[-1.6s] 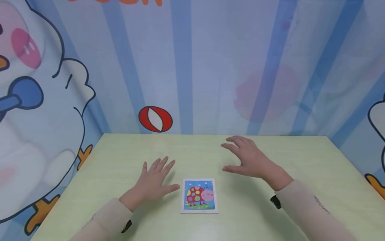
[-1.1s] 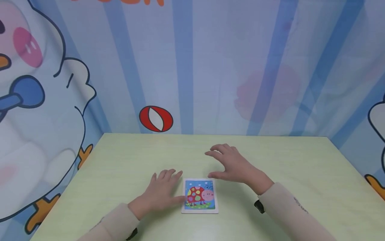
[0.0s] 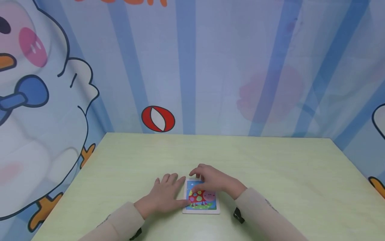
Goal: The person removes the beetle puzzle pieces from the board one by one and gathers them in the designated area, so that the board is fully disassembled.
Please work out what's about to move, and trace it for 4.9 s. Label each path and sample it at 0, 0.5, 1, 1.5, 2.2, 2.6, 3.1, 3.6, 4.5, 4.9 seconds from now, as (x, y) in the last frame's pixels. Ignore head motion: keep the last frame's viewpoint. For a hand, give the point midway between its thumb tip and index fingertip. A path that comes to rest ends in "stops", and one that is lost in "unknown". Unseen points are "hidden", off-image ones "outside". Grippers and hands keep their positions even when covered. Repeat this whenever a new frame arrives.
blue corner puzzle piece with yellow and red patch: (191, 185) (192, 186) (191, 185) (191, 185) (192, 184) (192, 184) (193, 181) (211, 166) (224, 164) (225, 164)
right hand: (190, 178) (192, 181) (192, 182) (192, 182) (192, 180) (192, 178) (194, 174) (211, 160) (223, 158) (224, 159)

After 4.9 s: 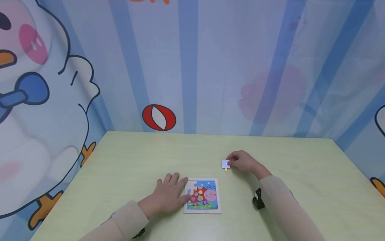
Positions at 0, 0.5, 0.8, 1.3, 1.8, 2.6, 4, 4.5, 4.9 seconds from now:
right hand: (224, 159) (225, 159) (225, 157) (221, 150) (209, 156) (197, 174) (196, 183) stops

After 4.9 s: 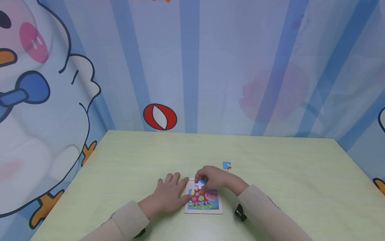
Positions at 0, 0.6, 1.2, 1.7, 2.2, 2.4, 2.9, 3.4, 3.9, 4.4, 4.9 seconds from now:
blue edge puzzle piece with red patch: (202, 183) (202, 183) (202, 182) (202, 182) (202, 182) (202, 182) (208, 177) (228, 161) (238, 160) (238, 163) (238, 164)
right hand: (197, 183) (198, 180) (198, 179) (199, 178) (199, 178) (199, 177) (206, 170) (225, 156) (235, 155) (235, 157) (234, 159)

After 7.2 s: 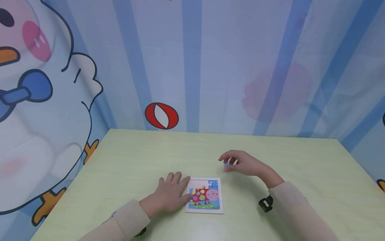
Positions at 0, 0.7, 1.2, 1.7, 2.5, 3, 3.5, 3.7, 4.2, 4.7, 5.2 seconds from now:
blue corner puzzle piece with antennae: (214, 185) (214, 185) (213, 184) (214, 185) (214, 184) (214, 184) (213, 183) (214, 182) (214, 183) (222, 174) (243, 162)
right hand: (219, 162) (210, 177) (208, 183) (208, 184) (209, 185) (209, 183) (210, 178) (211, 178) (212, 177) (220, 167) (238, 156)

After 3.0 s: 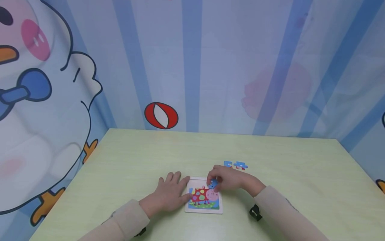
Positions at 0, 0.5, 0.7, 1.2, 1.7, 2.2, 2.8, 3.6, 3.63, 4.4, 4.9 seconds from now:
blue corner puzzle piece with antennae: (214, 183) (213, 183) (214, 182) (214, 183) (222, 174) (242, 162) (256, 161) (254, 167) stops
right hand: (209, 182) (209, 178) (211, 178) (212, 177) (220, 167) (238, 156) (250, 154) (249, 160) stops

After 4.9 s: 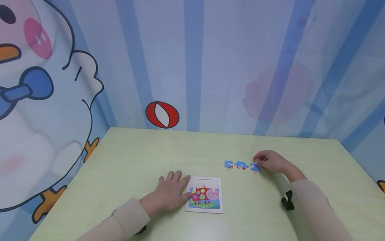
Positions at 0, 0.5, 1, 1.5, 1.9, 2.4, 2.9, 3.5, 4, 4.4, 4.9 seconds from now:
right hand: (250, 158) (237, 154) (216, 162) (200, 174) (194, 181) (194, 186) (194, 188) (194, 187) (195, 188) (194, 185) (195, 182)

